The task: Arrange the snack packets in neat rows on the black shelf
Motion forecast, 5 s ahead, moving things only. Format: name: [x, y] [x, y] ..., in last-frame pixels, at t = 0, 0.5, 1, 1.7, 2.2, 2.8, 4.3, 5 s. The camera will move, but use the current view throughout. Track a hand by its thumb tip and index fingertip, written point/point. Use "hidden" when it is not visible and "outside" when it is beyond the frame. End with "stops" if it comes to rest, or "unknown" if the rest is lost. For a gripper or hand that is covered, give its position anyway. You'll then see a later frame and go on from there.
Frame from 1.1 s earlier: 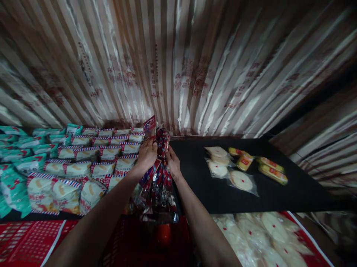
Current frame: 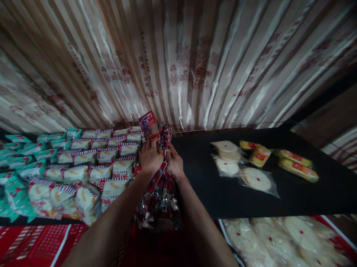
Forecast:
red and purple foil snack packet: hidden hidden hidden hidden hidden [155, 178] [139, 201] [142, 205]
left hand: [158, 148]/[157, 140] [162, 149]/[160, 141] [161, 149]/[158, 141] [164, 150]/[158, 141] [162, 150]/[157, 142] [161, 149]/[156, 141] outside/[146, 254] outside
right hand: [167, 150]/[166, 143] [168, 150]/[167, 143] [164, 150]/[165, 142] [166, 150]/[167, 142] [166, 150]/[163, 144] [167, 151]/[165, 144] [185, 151]/[184, 145] [159, 208]/[173, 187]

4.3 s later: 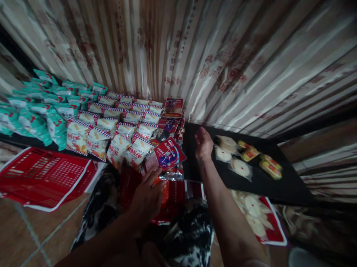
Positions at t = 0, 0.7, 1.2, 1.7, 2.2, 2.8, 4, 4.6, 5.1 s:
red and purple foil snack packet: [165, 156] [162, 161] [162, 167] [178, 232] [159, 227] [169, 193] [176, 159] [168, 142] [168, 136]
left hand: [160, 190]/[167, 185] [144, 232]/[153, 227] [140, 233]/[148, 228] [145, 222]/[140, 195] [155, 236]/[154, 227] [165, 212]/[165, 202] [155, 180]/[157, 169] [164, 172]/[162, 152] [165, 156]/[165, 139]
right hand: [203, 133]/[202, 129] [179, 163]/[188, 156] [182, 169]/[184, 162] [183, 209]/[180, 203] [179, 227]/[173, 215] [170, 220]/[168, 204] [183, 160]/[183, 160] [173, 143]/[176, 137] [173, 139]/[180, 129]

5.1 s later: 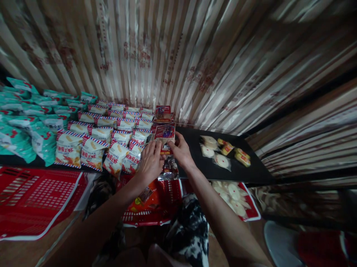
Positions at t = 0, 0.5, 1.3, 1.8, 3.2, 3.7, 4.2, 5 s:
red and purple foil snack packet: [163, 113] [163, 113] [165, 114] [163, 119] [167, 126] [188, 118] [170, 107] [167, 130]
red and purple foil snack packet: [163, 139] [156, 133] [145, 136] [150, 141] [146, 136] [144, 140] [144, 140] [153, 137]
left hand: [162, 158]/[161, 142] [154, 151]/[152, 135] [145, 150]/[142, 141] [151, 151]/[147, 142] [147, 149]/[149, 150] [147, 151]/[148, 152] [148, 151]/[150, 151] [156, 150]/[154, 146]
right hand: [168, 141]/[172, 132] [176, 130]/[175, 131] [172, 119]/[173, 123] [172, 121]/[173, 125] [177, 137]/[178, 138] [201, 124]/[201, 127] [182, 125]/[180, 127] [168, 140]/[170, 134]

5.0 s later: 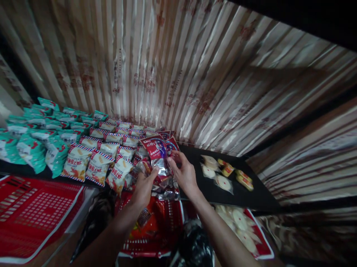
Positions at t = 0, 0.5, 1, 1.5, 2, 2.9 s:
red and purple foil snack packet: [169, 148] [176, 147] [171, 139] [167, 134] stops
red and purple foil snack packet: [156, 155] [149, 156] [137, 151] [157, 153] [168, 142] [167, 146]
left hand: [159, 167]/[157, 163] [148, 162]/[149, 163] [139, 163]/[137, 160] [151, 170]/[154, 154] [165, 155]/[166, 141] [175, 165]/[168, 148]
right hand: [170, 159]/[171, 153] [179, 145]/[181, 147] [175, 137]/[175, 138] [171, 137]/[172, 135] [171, 139]/[172, 137] [173, 139]/[175, 135]

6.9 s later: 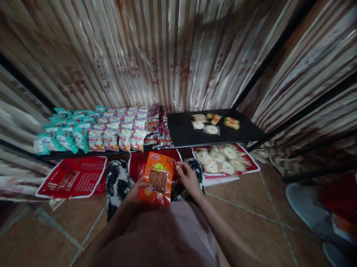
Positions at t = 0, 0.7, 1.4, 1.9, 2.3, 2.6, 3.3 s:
orange snack stick packet: [157, 179] [162, 179] [179, 171] [182, 146] [185, 128] [183, 120] [178, 115]
right hand: [176, 168]/[174, 166] [174, 176]/[177, 167] [189, 168]/[188, 165] [189, 148]/[191, 140] [190, 129]/[189, 126] [189, 121]/[187, 119] [183, 119]/[183, 113]

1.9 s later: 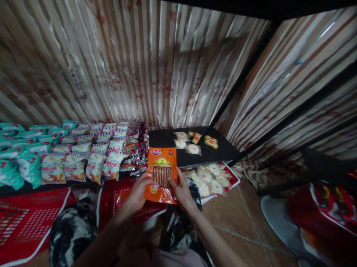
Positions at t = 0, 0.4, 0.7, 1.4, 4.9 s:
orange snack stick packet: [162, 175] [165, 150] [164, 140] [160, 133] [159, 134]
left hand: [156, 181]/[155, 172] [167, 170]/[163, 159] [170, 158]/[169, 149] [167, 146]/[165, 138] unknown
right hand: [169, 177]/[171, 166] [172, 150]/[171, 147] [170, 140]/[169, 137] [166, 135]/[165, 129] [145, 189]/[144, 193]

